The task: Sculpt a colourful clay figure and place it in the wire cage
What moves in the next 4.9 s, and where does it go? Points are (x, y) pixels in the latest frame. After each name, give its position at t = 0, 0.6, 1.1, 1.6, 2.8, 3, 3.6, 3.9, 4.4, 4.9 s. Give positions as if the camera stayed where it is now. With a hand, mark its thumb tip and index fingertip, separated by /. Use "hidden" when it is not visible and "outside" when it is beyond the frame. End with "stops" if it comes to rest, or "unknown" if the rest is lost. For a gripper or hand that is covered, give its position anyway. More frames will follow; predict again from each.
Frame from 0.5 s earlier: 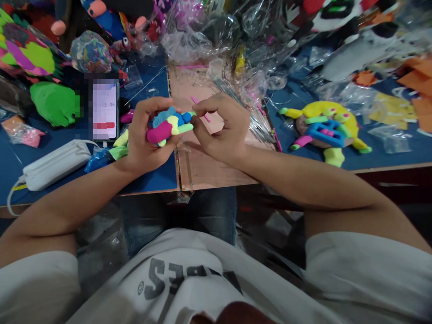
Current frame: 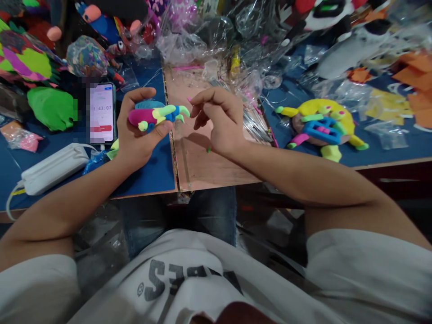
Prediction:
left hand: (173, 129)/(153, 97) (170, 129)/(156, 100) (173, 136)/(161, 102) (170, 133)/(158, 101) (169, 132)/(157, 103) (169, 134)/(158, 104) (171, 138)/(160, 104) (171, 137)/(160, 104) (171, 136)/(160, 103) (171, 132)/(158, 103)
right hand: (198, 101)/(192, 108) (183, 116)/(183, 121) (181, 115)/(185, 123) (187, 118)/(182, 120) (183, 120)/(180, 108) (183, 120)/(180, 113) (182, 119)/(180, 116) (184, 119)/(181, 115) (186, 116)/(185, 113) (188, 112)/(183, 114)

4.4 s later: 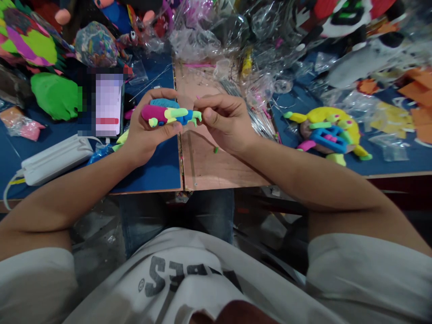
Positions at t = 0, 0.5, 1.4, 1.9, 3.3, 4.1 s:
small clay figure with magenta head: (169, 113) (169, 112) (173, 121) (175, 124) (196, 113) (193, 113)
left hand: (183, 133)/(173, 98) (184, 129)/(172, 97) (191, 135)/(178, 102) (191, 146)/(183, 106) (180, 141)/(176, 133) (187, 149)/(184, 138)
right hand: (202, 112)/(199, 110) (204, 108)/(197, 110) (195, 121)/(200, 126) (194, 135)/(185, 115) (195, 133)/(204, 126) (190, 135)/(202, 124)

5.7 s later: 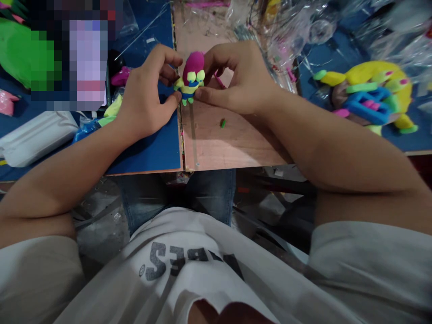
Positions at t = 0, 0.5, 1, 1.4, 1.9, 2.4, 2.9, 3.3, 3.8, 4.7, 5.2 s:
small clay figure with magenta head: (192, 78) (190, 76) (190, 76) (191, 76) (191, 75) (192, 76) (178, 46) (174, 37) (175, 39) (176, 46) (189, 53)
left hand: (181, 98)/(183, 71) (182, 95)/(183, 69) (191, 93)/(182, 68) (184, 95)/(188, 68) (190, 96)/(184, 73) (189, 98)/(185, 71) (188, 66)/(168, 57) (185, 66)/(162, 53) (180, 70)/(164, 55) (182, 75)/(165, 60) (183, 75)/(172, 64)
right hand: (198, 96)/(202, 87) (196, 94)/(201, 87) (195, 96)/(202, 87) (199, 103)/(196, 87) (192, 107)/(194, 90) (187, 109)/(192, 81) (195, 83)/(201, 64) (197, 66)/(204, 66) (194, 74)/(197, 75) (197, 66)/(201, 66) (198, 64)/(199, 61)

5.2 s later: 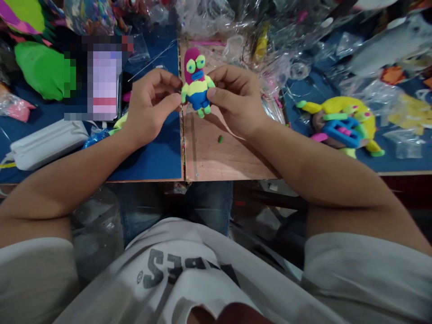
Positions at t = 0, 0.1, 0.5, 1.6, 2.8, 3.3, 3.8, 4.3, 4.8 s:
small clay figure with magenta head: (196, 83) (196, 91) (189, 99) (186, 95) (187, 90) (190, 96) (193, 97) stops
left hand: (190, 99)/(181, 89) (185, 108)/(180, 69) (190, 123)/(198, 81) (194, 119)/(184, 89) (183, 79)/(177, 63) (187, 108)/(182, 91) (182, 109)/(182, 96) (185, 109)/(185, 94) (184, 108)/(187, 92)
right hand: (203, 92)/(204, 89) (203, 94)/(204, 93) (200, 99)/(203, 98) (196, 103)/(207, 93) (191, 105)/(189, 94) (189, 111)/(199, 103) (189, 119)/(200, 102) stops

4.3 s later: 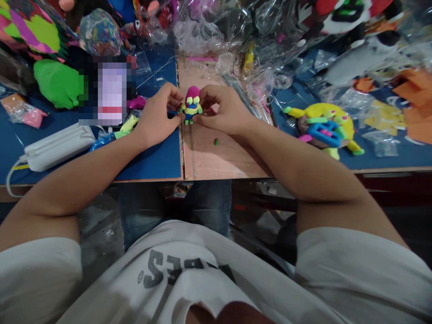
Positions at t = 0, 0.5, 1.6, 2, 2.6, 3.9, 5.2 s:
left hand: (184, 115)/(184, 102) (183, 114)/(186, 100) (187, 144)/(188, 127) (187, 144)/(186, 128) (186, 144)/(188, 128) (186, 140)/(187, 130) (182, 133)/(192, 115)
right hand: (188, 124)/(196, 109) (189, 125)/(196, 109) (198, 121)/(203, 109) (200, 122)/(203, 110) (196, 123)/(200, 109) (200, 121)/(208, 111) (197, 126)/(205, 114)

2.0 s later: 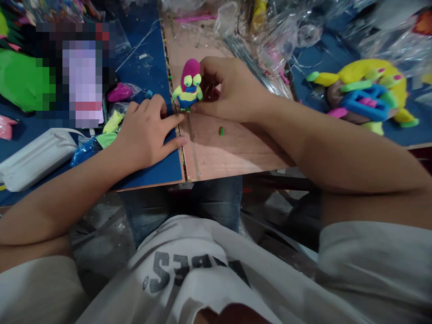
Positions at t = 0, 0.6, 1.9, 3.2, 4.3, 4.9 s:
small clay figure with magenta head: (188, 86) (188, 88) (190, 89) (188, 89) (190, 93) (191, 95)
left hand: (184, 140)/(181, 120) (183, 140)/(183, 119) (182, 135)/(183, 121) (177, 127)/(187, 102) (177, 121)/(181, 113) (177, 120)/(180, 113)
right hand: (198, 110)/(200, 93) (193, 112)/(195, 93) (197, 109)/(207, 95) (195, 116)/(203, 99) (197, 115)/(204, 103) (199, 115)/(204, 104)

